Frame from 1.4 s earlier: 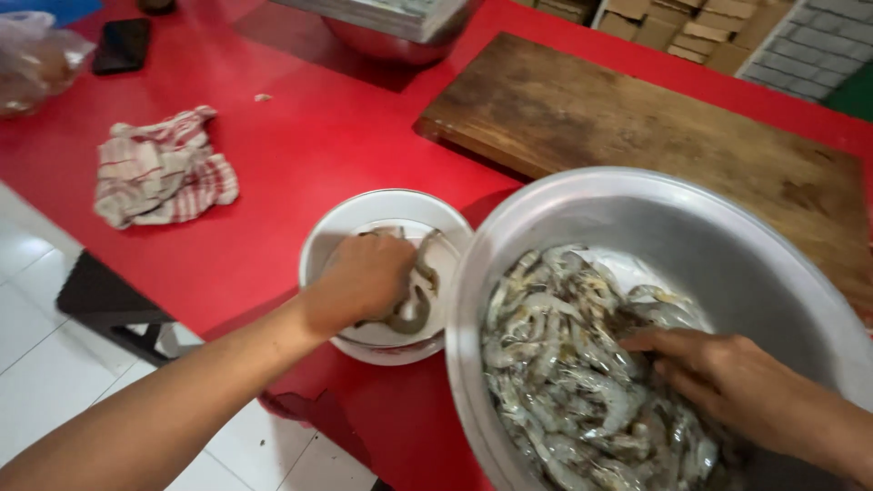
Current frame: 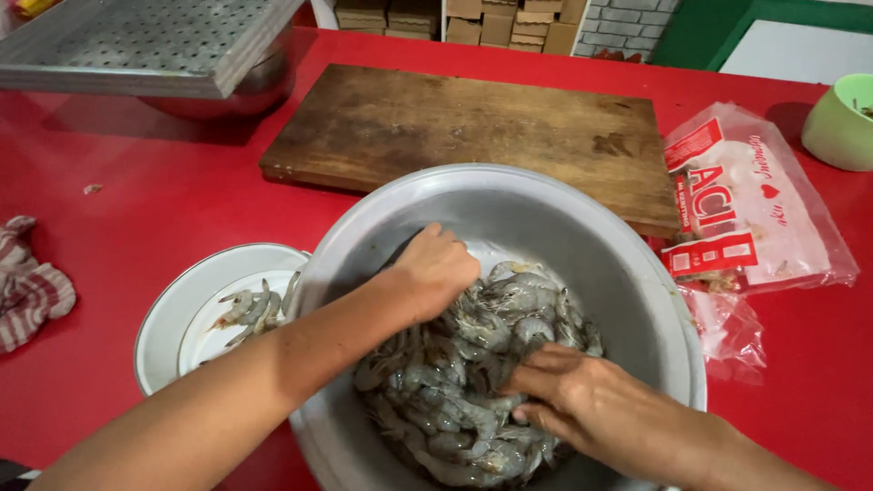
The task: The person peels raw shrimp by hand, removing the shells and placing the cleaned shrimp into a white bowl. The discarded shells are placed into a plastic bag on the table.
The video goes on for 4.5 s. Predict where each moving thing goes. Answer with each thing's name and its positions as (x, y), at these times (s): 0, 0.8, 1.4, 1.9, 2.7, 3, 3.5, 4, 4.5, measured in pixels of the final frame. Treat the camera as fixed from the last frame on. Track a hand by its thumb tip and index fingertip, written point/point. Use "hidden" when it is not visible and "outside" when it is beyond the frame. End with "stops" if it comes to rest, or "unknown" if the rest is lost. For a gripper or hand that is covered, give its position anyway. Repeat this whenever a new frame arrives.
raw grey shrimp: hidden (500, 346) (508, 332) (465, 283) (482, 291) (472, 277) (478, 289) (476, 279) (474, 275)
left hand: (441, 282)/(452, 290) (505, 370)/(500, 375) (500, 341)/(503, 361) (476, 292)/(478, 288) (490, 310)/(490, 306) (487, 295)/(487, 291) (490, 308)/(489, 299) (484, 297)/(484, 286) (487, 296)/(482, 295)
right hand: (513, 409)/(515, 405) (518, 360)/(515, 340) (537, 337)/(521, 319) (499, 288)/(488, 284) (506, 307)/(505, 296) (508, 281)/(504, 276) (503, 303)/(509, 297) (502, 299)/(498, 286) (511, 300)/(508, 289)

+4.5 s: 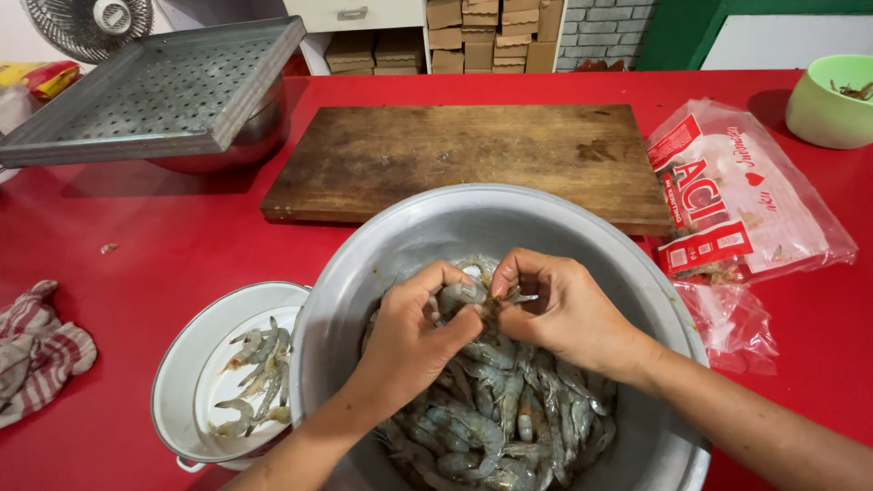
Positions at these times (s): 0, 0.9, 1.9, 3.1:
left hand: (475, 312)/(471, 312) (467, 303)/(460, 297) (469, 309)/(465, 302) (482, 319)/(471, 312)
right hand: (502, 314)/(497, 303) (492, 301)/(481, 288) (493, 305)/(491, 297) (489, 311)/(495, 309)

